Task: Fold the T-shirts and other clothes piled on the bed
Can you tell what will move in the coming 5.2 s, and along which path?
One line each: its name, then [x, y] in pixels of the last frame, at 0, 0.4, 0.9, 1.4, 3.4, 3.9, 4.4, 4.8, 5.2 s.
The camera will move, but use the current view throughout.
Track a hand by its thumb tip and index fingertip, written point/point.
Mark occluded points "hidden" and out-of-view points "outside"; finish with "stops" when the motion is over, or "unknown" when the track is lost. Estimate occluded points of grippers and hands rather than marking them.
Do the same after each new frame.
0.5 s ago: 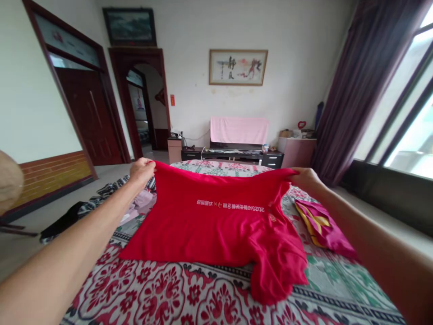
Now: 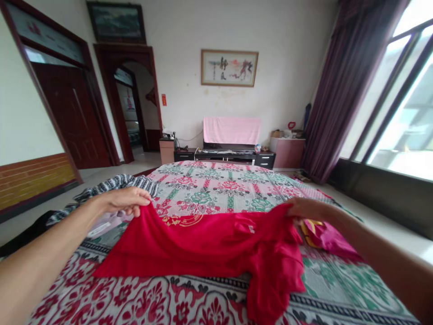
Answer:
red T-shirt: [210, 246] [215, 230] [207, 227] [213, 227] [219, 231] [208, 137] [217, 186] [218, 204] [214, 211]
left hand: [152, 200]/[151, 201] [173, 188]/[171, 180] [142, 228]/[143, 220] [122, 272]/[131, 261] [116, 225]/[113, 218] [133, 118]/[131, 111] [150, 201]/[157, 198] [141, 220]/[149, 218] [132, 232]/[140, 229]
right hand: [284, 213]/[286, 214] [256, 195]/[255, 186] [261, 222]/[258, 219] [280, 301]/[266, 283] [302, 222]/[297, 221] [280, 112]/[285, 102] [292, 191]/[281, 185] [290, 231]/[278, 226] [292, 243]/[284, 244]

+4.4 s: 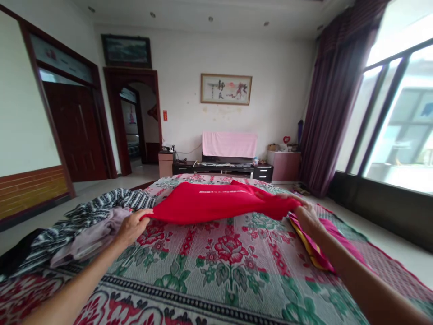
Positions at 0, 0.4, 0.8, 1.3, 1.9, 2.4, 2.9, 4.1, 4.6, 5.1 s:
red T-shirt: [216, 200] [217, 219] [214, 227] [217, 229] [217, 229] [217, 228] [212, 212] [213, 213] [211, 220] [213, 225]
left hand: [147, 216]/[154, 213] [136, 239]/[144, 236] [125, 253]/[134, 249] [122, 261]/[130, 259] [122, 259]/[130, 254] unknown
right hand: [292, 206]/[280, 199] [293, 249]/[280, 244] [296, 264]/[288, 264] [304, 278]/[289, 268] [307, 304]/[288, 283] [297, 262]/[294, 266] [262, 196]/[259, 192] [288, 225]/[285, 218] [301, 244]/[293, 244] [292, 227]/[289, 228]

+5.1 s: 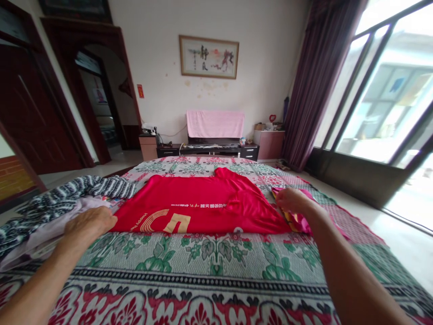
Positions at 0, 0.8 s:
left hand: [116, 216]/[110, 221] [146, 216]/[144, 219]
right hand: [274, 200]/[272, 201] [232, 193]/[228, 188]

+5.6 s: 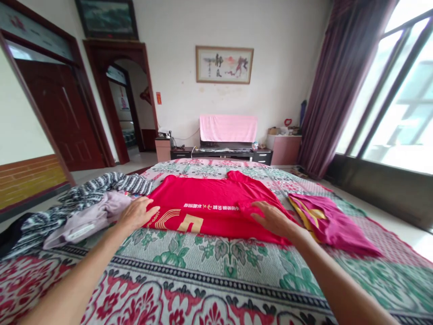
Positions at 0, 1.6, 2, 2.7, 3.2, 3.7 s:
left hand: [155, 208]/[153, 203] [147, 210]/[150, 211] [181, 220]/[183, 211] [143, 214]/[145, 212] [130, 224]/[138, 223] [126, 216]/[133, 214]
right hand: [254, 213]/[251, 206] [258, 217]/[251, 218] [242, 222]/[235, 217] [268, 227]/[263, 225] [290, 242]/[277, 236] [293, 229]/[286, 232]

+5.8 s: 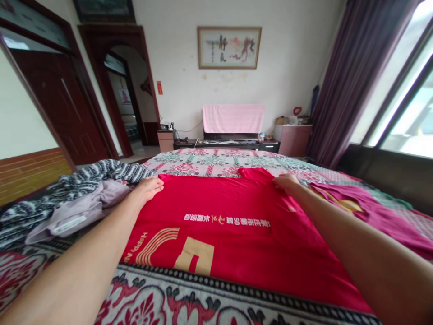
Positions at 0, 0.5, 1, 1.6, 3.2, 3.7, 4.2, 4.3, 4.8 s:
red T-shirt: [227, 226] [225, 226] [226, 227] [224, 228] [224, 229] [223, 229] [222, 232] [223, 232] [220, 235]

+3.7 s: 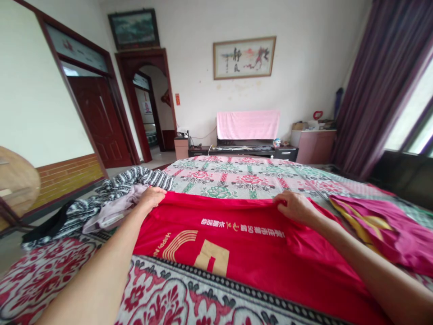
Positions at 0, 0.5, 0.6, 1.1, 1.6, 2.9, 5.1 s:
left hand: [164, 196]/[167, 195] [170, 201]/[168, 203] [172, 198]/[171, 199] [203, 208]/[204, 208] [202, 209]/[202, 208] [202, 209]/[202, 208] [271, 224]/[276, 228]

